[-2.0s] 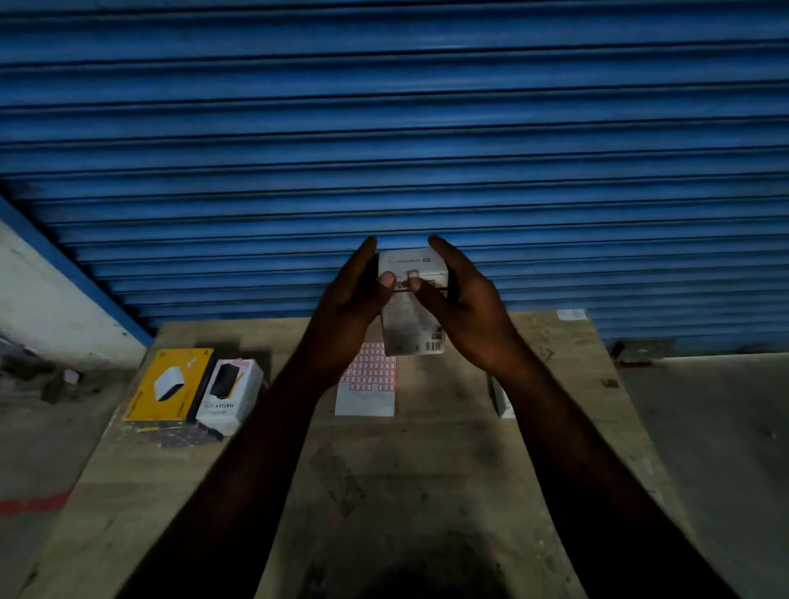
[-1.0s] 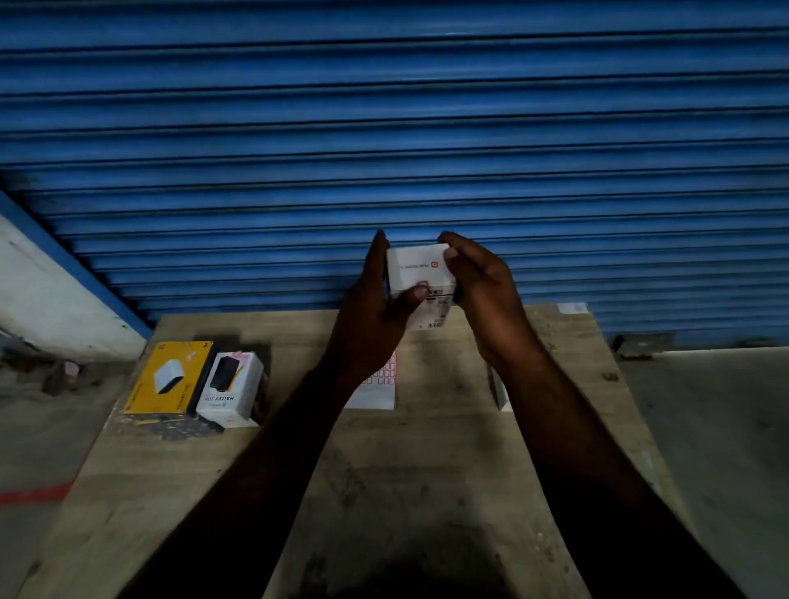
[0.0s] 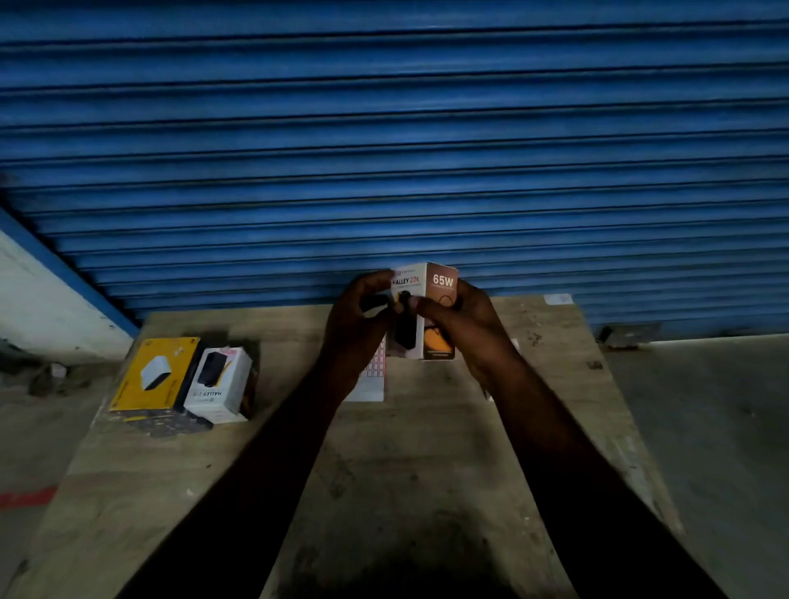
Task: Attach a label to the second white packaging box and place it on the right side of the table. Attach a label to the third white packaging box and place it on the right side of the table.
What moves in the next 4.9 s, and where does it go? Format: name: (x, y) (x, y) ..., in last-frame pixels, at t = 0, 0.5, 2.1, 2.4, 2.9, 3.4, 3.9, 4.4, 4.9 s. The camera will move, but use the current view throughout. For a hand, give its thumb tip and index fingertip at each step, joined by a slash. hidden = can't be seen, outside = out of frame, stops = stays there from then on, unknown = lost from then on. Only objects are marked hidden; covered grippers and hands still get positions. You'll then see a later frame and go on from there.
white Halley charger box: (424, 310) (465, 331) (534, 364) stops
white Halley charger box: (219, 382) (219, 382) (219, 382) (219, 382) (219, 382) (222, 374) (232, 374) (260, 337) (332, 317)
left hand: (401, 306)/(392, 274) (456, 341)/(441, 317) (517, 362)/(514, 351) (476, 363)/(471, 345) (318, 395)/(321, 381) (191, 407)/(196, 377) (194, 395)/(194, 376) (238, 347)/(230, 328) (317, 320)/(292, 272)
right hand: (413, 300)/(418, 284) (480, 308)/(489, 321) (550, 347)/(554, 356) (503, 349)/(498, 349) (350, 379)/(348, 377) (211, 392)/(240, 378) (223, 394)/(239, 400) (253, 360)/(267, 339) (333, 289)/(333, 282)

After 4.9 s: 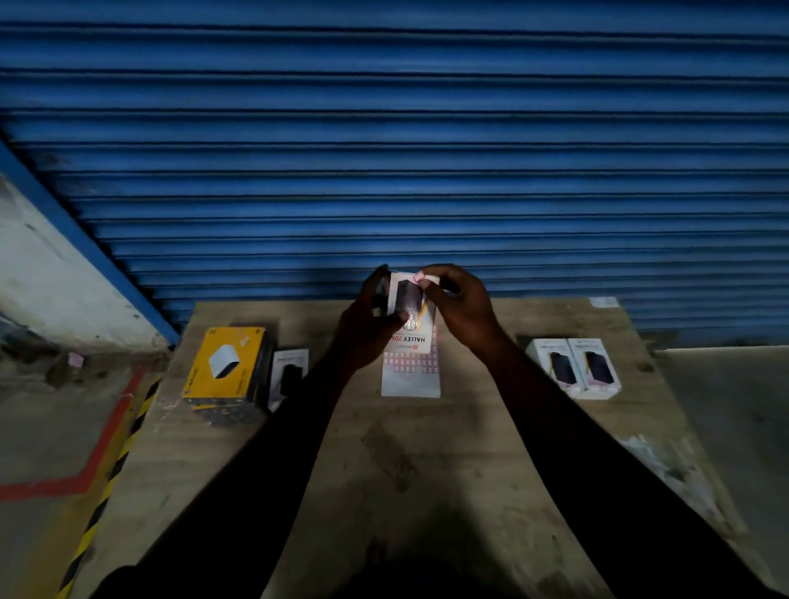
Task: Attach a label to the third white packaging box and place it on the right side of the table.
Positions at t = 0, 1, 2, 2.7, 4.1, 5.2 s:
white Halley charger box: (412, 311) (476, 310) (475, 309) (487, 303) (469, 308) (453, 300)
left hand: (407, 313)/(382, 265) (486, 309)/(468, 260) (480, 305)/(471, 255) (506, 304)/(489, 252) (473, 308)/(455, 258) (432, 270)/(438, 290)
right hand: (424, 283)/(422, 276) (498, 277)/(499, 274) (494, 273)/(496, 273) (506, 274)/(495, 256) (483, 270)/(480, 269) (467, 324)/(469, 262)

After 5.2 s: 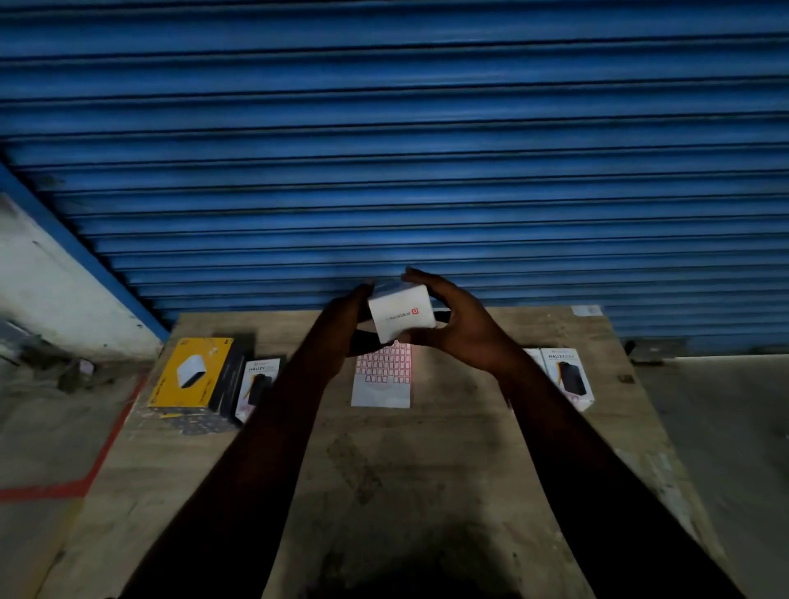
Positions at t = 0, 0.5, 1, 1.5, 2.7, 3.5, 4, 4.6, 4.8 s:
white Halley charger box: (402, 311) (416, 290) (411, 293) (404, 304) (403, 309) (402, 311) (407, 314) (412, 314) (413, 314)
left hand: (375, 282)/(384, 302) (388, 284)/(386, 261) (403, 309)/(391, 258) (403, 308)/(386, 267) (399, 308)/(383, 273) (397, 310)/(385, 276) (400, 309)/(386, 271) (403, 310)/(395, 283) (405, 310)/(399, 287)
right hand: (401, 336)/(407, 273) (417, 299)/(431, 264) (422, 285)/(436, 256) (416, 294)/(413, 284) (423, 286)/(418, 283) (409, 297)/(404, 284) (412, 300)/(408, 288) (414, 301)/(411, 286) (417, 303)/(422, 275)

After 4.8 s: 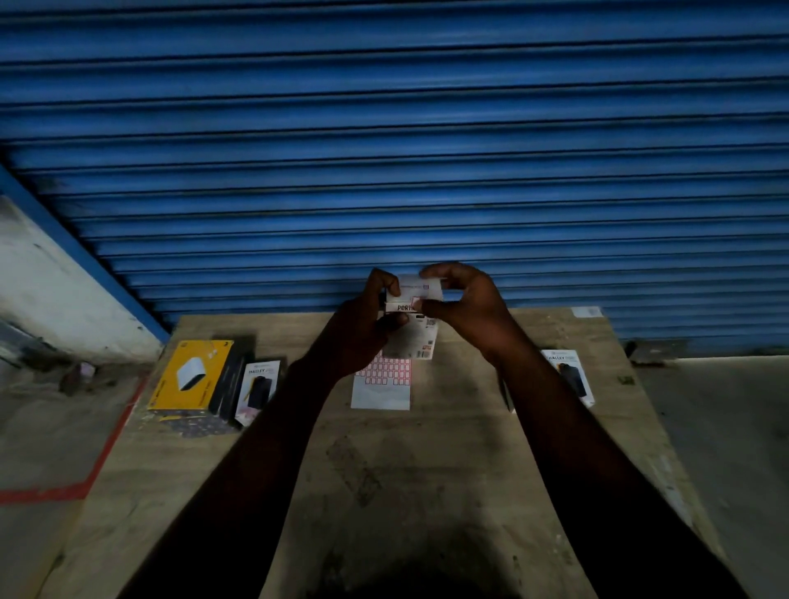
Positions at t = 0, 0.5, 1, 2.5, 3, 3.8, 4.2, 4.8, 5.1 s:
white Halley charger box: (412, 316) (421, 324) (414, 319) (451, 319) (469, 325) (494, 328) (525, 351) (525, 381) (528, 364)
left hand: (404, 313)/(397, 289) (414, 319)/(406, 298) (401, 300)/(389, 282) (441, 304)/(425, 299) (475, 330)/(449, 304) (498, 356)/(472, 329) (511, 354)/(515, 334) (514, 362)/(510, 354) (501, 341)/(487, 326)
right hand: (415, 305)/(420, 277) (427, 290)/(435, 287) (421, 296)/(429, 270) (461, 315)/(476, 283) (499, 330)/(502, 309) (516, 360)/(520, 330) (543, 358)/(568, 331) (535, 400)/(544, 376) (548, 361)/(551, 367)

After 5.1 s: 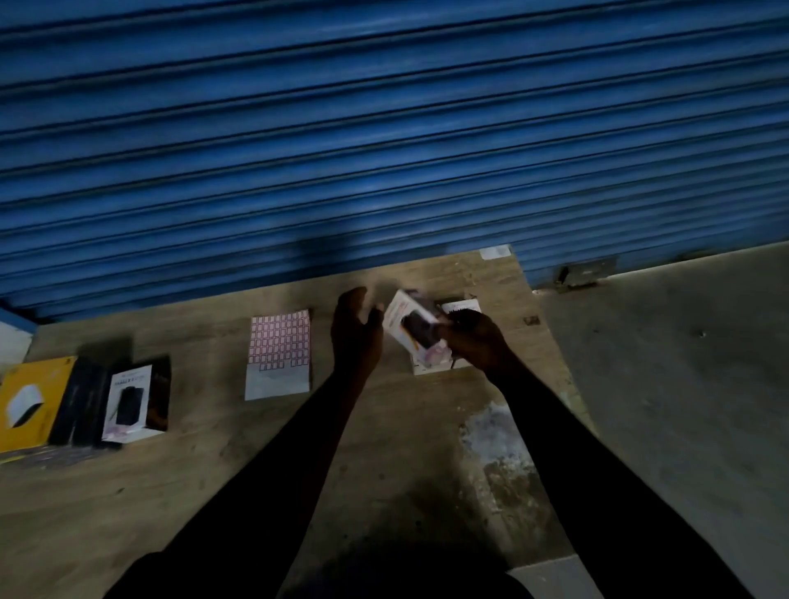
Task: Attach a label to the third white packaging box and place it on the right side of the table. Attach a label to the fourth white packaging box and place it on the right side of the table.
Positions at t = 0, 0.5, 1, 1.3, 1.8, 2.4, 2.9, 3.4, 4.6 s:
white Halley charger box: (418, 327) (448, 312) (471, 318) stops
white Halley charger box: (133, 403) (133, 403) (133, 403) (133, 403) (133, 403) (133, 403) (134, 401) (170, 400) (248, 286)
left hand: (380, 309)/(365, 293) (430, 333)/(430, 315) (458, 331)/(459, 317) (452, 332)/(459, 321) (383, 345)/(386, 318) (147, 433)/(140, 407) (106, 447)/(95, 414) (138, 421)/(146, 418) (228, 271)/(225, 278)
right hand: (428, 325)/(438, 327) (459, 321)/(464, 315) (480, 329)/(489, 318) (477, 329)/(490, 318) (427, 318)/(425, 304) (199, 411)/(205, 386) (148, 440)/(147, 399) (172, 426)/(174, 385) (244, 294)/(240, 286)

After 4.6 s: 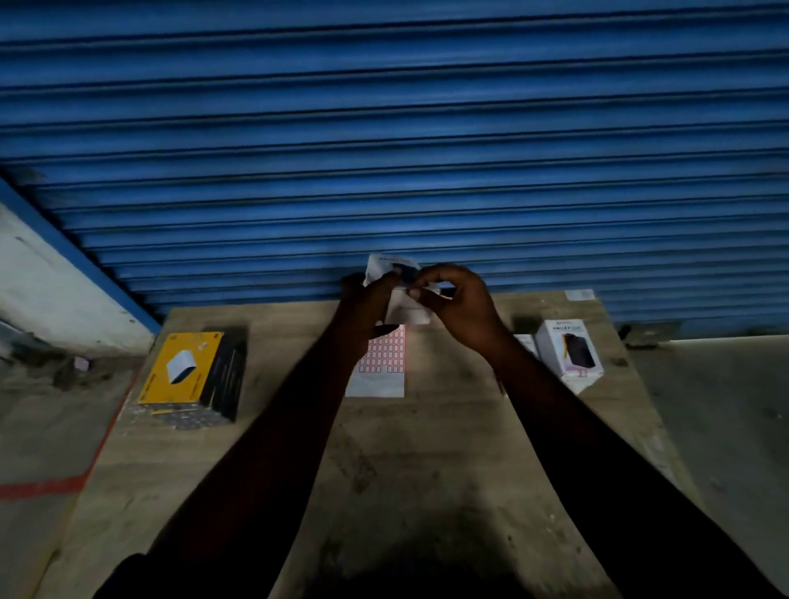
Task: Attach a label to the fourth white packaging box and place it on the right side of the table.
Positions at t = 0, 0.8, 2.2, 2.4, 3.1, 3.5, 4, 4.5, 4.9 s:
white Halley charger box: (398, 289) (379, 284) (383, 284) (383, 287) (390, 284) (389, 284) (405, 273) (408, 285) (407, 287)
left hand: (399, 272)/(383, 279) (373, 269)/(372, 278) (376, 274)/(379, 279) (376, 277)/(380, 283) (385, 272)/(385, 278) (383, 273)/(386, 279) (405, 282)/(379, 264) (405, 278)/(398, 277) (396, 268)/(400, 277)
right hand: (412, 292)/(414, 284) (394, 275)/(382, 272) (390, 280)/(391, 274) (386, 284)/(389, 276) (396, 280)/(401, 269) (399, 279)/(394, 277) (413, 263)/(433, 258) (426, 266)/(438, 264) (415, 280)/(415, 262)

